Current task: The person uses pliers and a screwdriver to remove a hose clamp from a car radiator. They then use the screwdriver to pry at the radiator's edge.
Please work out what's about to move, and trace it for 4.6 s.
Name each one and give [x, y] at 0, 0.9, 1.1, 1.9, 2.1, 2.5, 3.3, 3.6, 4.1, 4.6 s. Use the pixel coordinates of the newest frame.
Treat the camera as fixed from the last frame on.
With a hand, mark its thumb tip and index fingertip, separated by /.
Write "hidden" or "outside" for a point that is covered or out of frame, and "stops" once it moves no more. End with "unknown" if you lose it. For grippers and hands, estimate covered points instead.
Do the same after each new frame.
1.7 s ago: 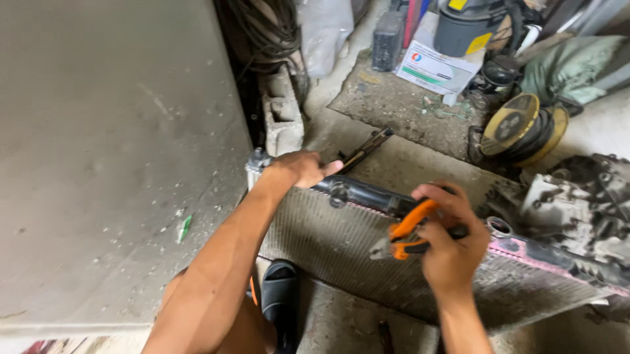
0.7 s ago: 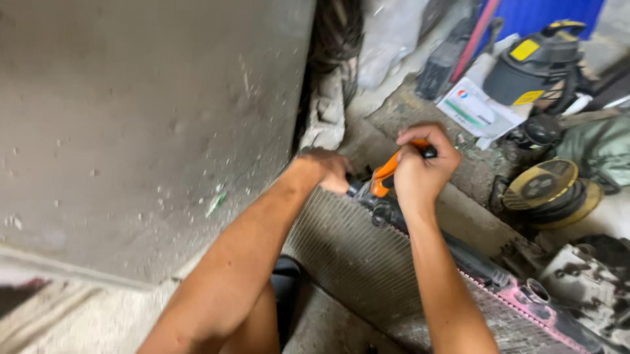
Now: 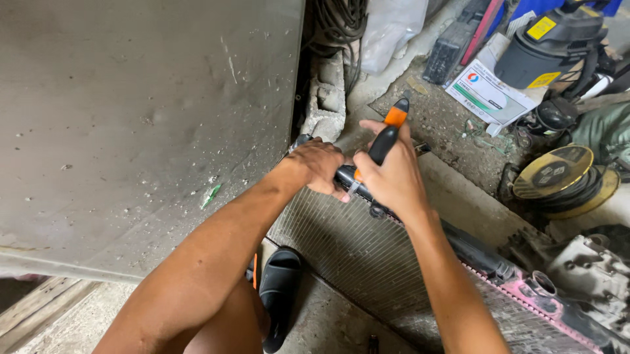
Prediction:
orange and black pliers: [379, 148] [367, 161] [364, 160] [369, 143] [375, 137] [371, 132] [309, 117] [310, 125] [309, 125] [293, 136]
left hand: [344, 206]/[341, 176] [336, 200]/[354, 163] [331, 197]/[340, 170] [361, 136]/[353, 120] [396, 142]/[388, 119] [405, 116]/[381, 133] [329, 103]/[339, 102] [309, 136]/[337, 114] [303, 135]/[334, 102] [280, 145]/[308, 110]
right hand: [359, 155]/[364, 123] [339, 168]/[386, 122] [336, 173]/[361, 137] [341, 160]/[352, 157] [341, 154]/[348, 141] [349, 179]/[362, 154] [348, 171]/[361, 168] [347, 170]/[360, 166] [348, 173]/[360, 167] [347, 173]/[358, 170]

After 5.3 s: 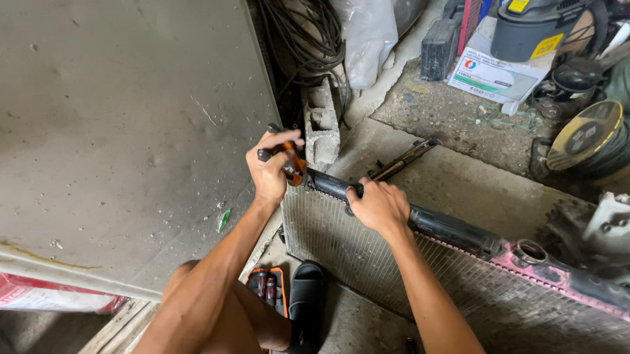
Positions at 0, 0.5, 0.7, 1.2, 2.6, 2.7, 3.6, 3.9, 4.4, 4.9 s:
orange and black pliers: [288, 159] [311, 164] [310, 144] [285, 159] [299, 158] [298, 158] [289, 167] [292, 156] [276, 155] [284, 152]
left hand: [284, 160]/[296, 133] [310, 172]/[319, 124] [310, 157]/[324, 118] [273, 159]/[267, 111] [307, 163]/[302, 141] [307, 154]/[301, 139] [295, 143]/[295, 151] [301, 139]/[299, 125] [274, 129]/[267, 108] [292, 133]/[284, 111]

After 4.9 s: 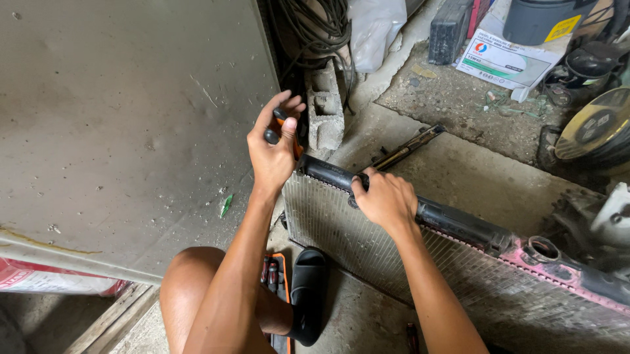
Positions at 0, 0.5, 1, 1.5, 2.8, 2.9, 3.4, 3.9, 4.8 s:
orange and black pliers: [286, 135] [286, 135] [279, 140] [294, 127] [306, 127] [331, 127] [294, 131] [286, 136] [281, 140]
left hand: [295, 115]/[287, 91] [295, 112]/[283, 84] [283, 122]/[273, 83] [297, 113]/[295, 73] [295, 132]/[313, 126] [324, 144]/[340, 147] [281, 122]/[299, 118] [257, 118]/[278, 112] [265, 123]/[283, 93]

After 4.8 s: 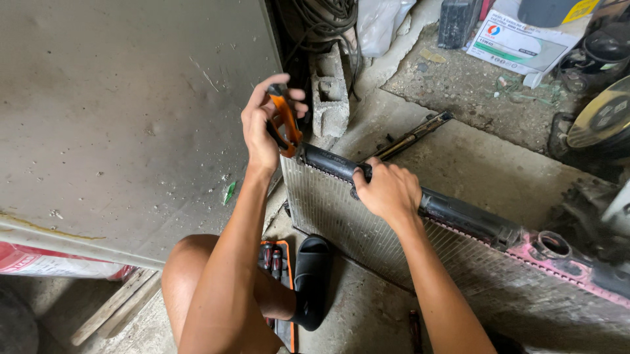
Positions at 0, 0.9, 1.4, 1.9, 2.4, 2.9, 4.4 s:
orange and black pliers: [285, 125] [285, 123] [291, 115] [306, 112] [288, 120] [286, 125] [339, 118]
left hand: [267, 107]/[287, 76] [293, 100]/[291, 107] [294, 83]/[290, 51] [320, 96]/[315, 62] [287, 83]/[290, 89] [287, 100]/[291, 102] [347, 121]/[354, 122]
right hand: [359, 174]/[373, 167] [359, 170]/[372, 167] [361, 169]/[375, 162] [362, 169]/[375, 162] [360, 169]/[375, 163] [363, 162]/[376, 156] [366, 163]/[380, 155]

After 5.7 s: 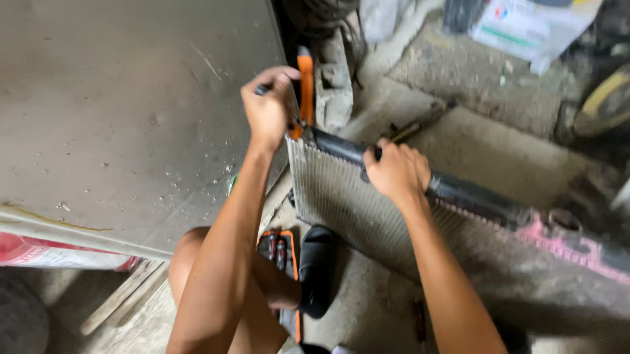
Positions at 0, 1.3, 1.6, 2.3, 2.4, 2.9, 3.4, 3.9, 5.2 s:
left hand: [283, 75]/[295, 78] [298, 103]/[309, 54] [299, 100]/[304, 52] [316, 80]/[315, 72] [316, 76]/[315, 86] [296, 81]/[296, 97] [298, 90]/[290, 74] [281, 76]/[288, 59] [306, 90]/[320, 65]

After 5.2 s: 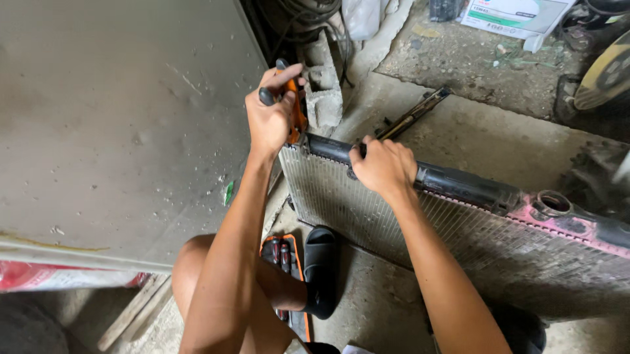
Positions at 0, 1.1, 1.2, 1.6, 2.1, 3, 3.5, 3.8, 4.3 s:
orange and black pliers: [290, 108] [276, 142] [274, 148] [281, 118] [293, 113] [285, 124] [297, 112] [300, 113] [302, 109]
left hand: [291, 96]/[301, 70] [271, 117]/[275, 120] [266, 124]/[271, 125] [271, 90]/[273, 77] [299, 88]/[297, 71] [287, 101]/[284, 95] [298, 86]/[293, 62] [306, 87]/[297, 59] [305, 94]/[304, 48]

